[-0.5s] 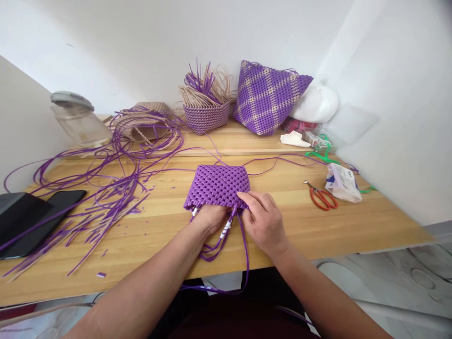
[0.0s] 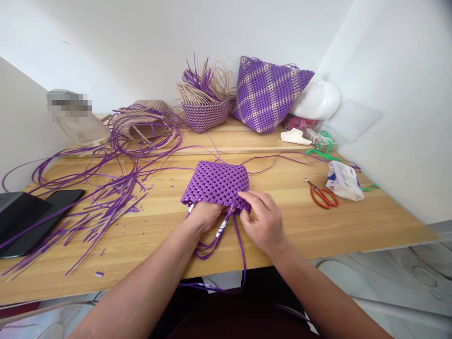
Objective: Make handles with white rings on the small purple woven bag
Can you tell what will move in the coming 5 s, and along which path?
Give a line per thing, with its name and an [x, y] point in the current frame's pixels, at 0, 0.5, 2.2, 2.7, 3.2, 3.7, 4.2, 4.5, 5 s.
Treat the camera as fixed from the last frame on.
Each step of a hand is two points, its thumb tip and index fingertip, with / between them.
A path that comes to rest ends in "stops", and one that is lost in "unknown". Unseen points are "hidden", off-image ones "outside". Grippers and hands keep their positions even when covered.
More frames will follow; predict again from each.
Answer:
long purple plastic strand: [242, 252] [226, 253] hidden hidden [276, 246] [280, 238] [283, 236] [286, 235] [292, 235]
left hand: [237, 197]/[233, 196] [236, 197]/[234, 188] [236, 200]/[233, 181] [236, 199]/[235, 181] [235, 196]/[232, 178] [237, 196]/[236, 179] [239, 197]/[239, 189] [239, 198]/[240, 186] [240, 198]/[238, 196]

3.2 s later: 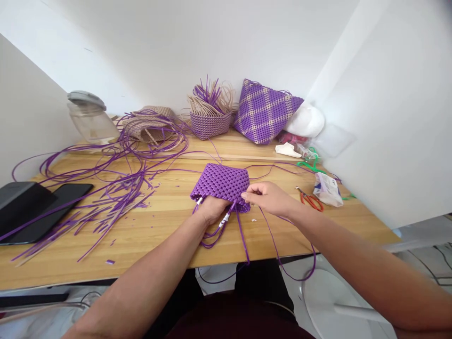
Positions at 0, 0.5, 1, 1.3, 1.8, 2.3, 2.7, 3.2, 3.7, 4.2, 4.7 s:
long purple plastic strand: [272, 237] [276, 231] [278, 229] [280, 228] [285, 228] [272, 171] [330, 146] [334, 184] [289, 199] [240, 191] [238, 193]
left hand: [237, 196]/[234, 181] [239, 196]/[238, 182] [241, 197]/[241, 191] [241, 198]/[241, 188] [242, 198]/[240, 197] [240, 202]/[244, 205] [239, 204]/[242, 207] [242, 200]/[241, 199] [243, 197]/[241, 186] stops
right hand: [242, 195]/[249, 204] [247, 193]/[252, 202] [251, 190]/[253, 198] [252, 189]/[255, 198] [251, 186]/[251, 192] [277, 170]/[276, 171] [347, 137]/[352, 137] [347, 136]/[328, 121] [250, 175]/[245, 176] [244, 182]/[242, 185] [239, 185]/[244, 186]

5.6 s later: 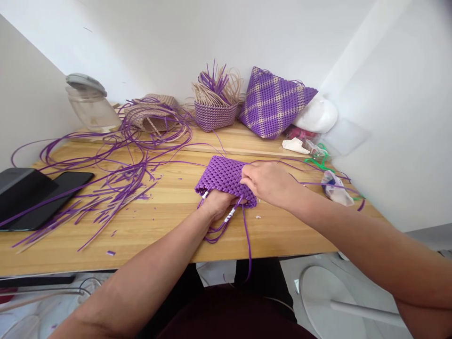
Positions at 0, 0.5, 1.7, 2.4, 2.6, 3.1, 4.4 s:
long purple plastic strand: [304, 170] [303, 170] [294, 169] [286, 165] [286, 164] [290, 167] [274, 165]
left hand: [246, 193]/[243, 177] [246, 193]/[243, 177] [245, 192]/[242, 177] [247, 194]/[243, 179] [247, 194]/[244, 179] [247, 197]/[246, 186] [248, 210]/[246, 211]
right hand: [243, 180]/[246, 180] [242, 181]/[243, 185] [250, 184]/[248, 187] [252, 184]/[247, 188] [250, 185]/[244, 189] [251, 187]/[243, 188] [246, 200]/[247, 204]

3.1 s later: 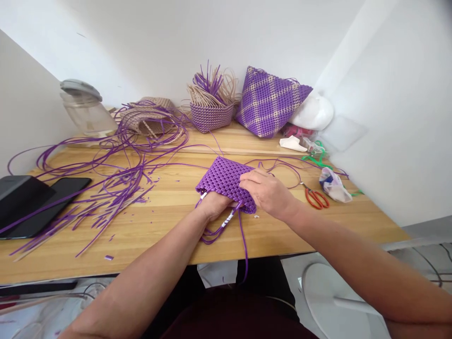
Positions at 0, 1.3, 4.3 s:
small purple woven bag: [225, 181] [229, 181] [213, 177]
long purple plastic strand: [286, 166] [271, 164] [266, 252]
left hand: [244, 196]/[243, 186] [246, 210]/[244, 211] [209, 167]/[209, 169]
right hand: [247, 186]/[240, 188] [244, 200]/[245, 204] [319, 266]/[309, 263]

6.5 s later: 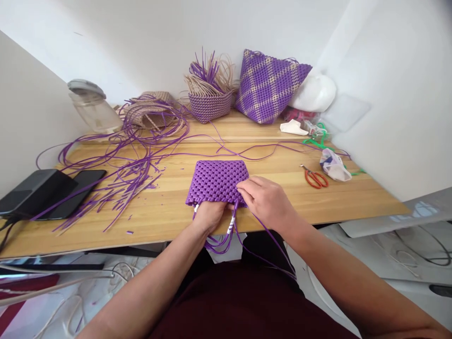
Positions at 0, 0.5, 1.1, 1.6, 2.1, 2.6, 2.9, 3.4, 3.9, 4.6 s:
small purple woven bag: hidden [219, 181] [220, 182] [230, 183] [224, 179] [219, 183] [219, 183] [220, 183] [219, 185] [217, 187]
long purple plastic strand: [274, 242] [269, 237] [280, 250] [257, 250] [252, 205] [255, 247] [247, 237] [245, 231] [260, 259] [258, 261]
right hand: [241, 189]/[237, 191] [244, 189]/[241, 193] [255, 199]/[249, 196] [262, 211]/[260, 206] [252, 205]/[244, 192] [242, 195]/[238, 204] [240, 200]/[241, 206] [243, 200]/[243, 211] [236, 203]/[235, 216] [235, 217]/[235, 229]

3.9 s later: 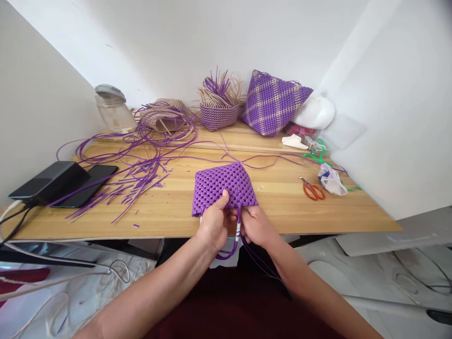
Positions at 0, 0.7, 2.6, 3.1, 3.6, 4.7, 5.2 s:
long purple plastic strand: [258, 261] [256, 262] [262, 156] [261, 158] [263, 154] [308, 163] [291, 171]
left hand: [229, 190]/[233, 202] [234, 199]/[230, 203] [230, 195]/[231, 193] [229, 194]/[231, 193] [230, 193]/[231, 189] [232, 199]/[231, 196] [229, 215]/[233, 210]
right hand: [238, 207]/[236, 218] [236, 219]/[236, 231] [345, 113]/[372, 68] [244, 186]/[247, 187] [240, 189]/[231, 182] [332, 151]/[350, 164] [243, 209]/[229, 196]

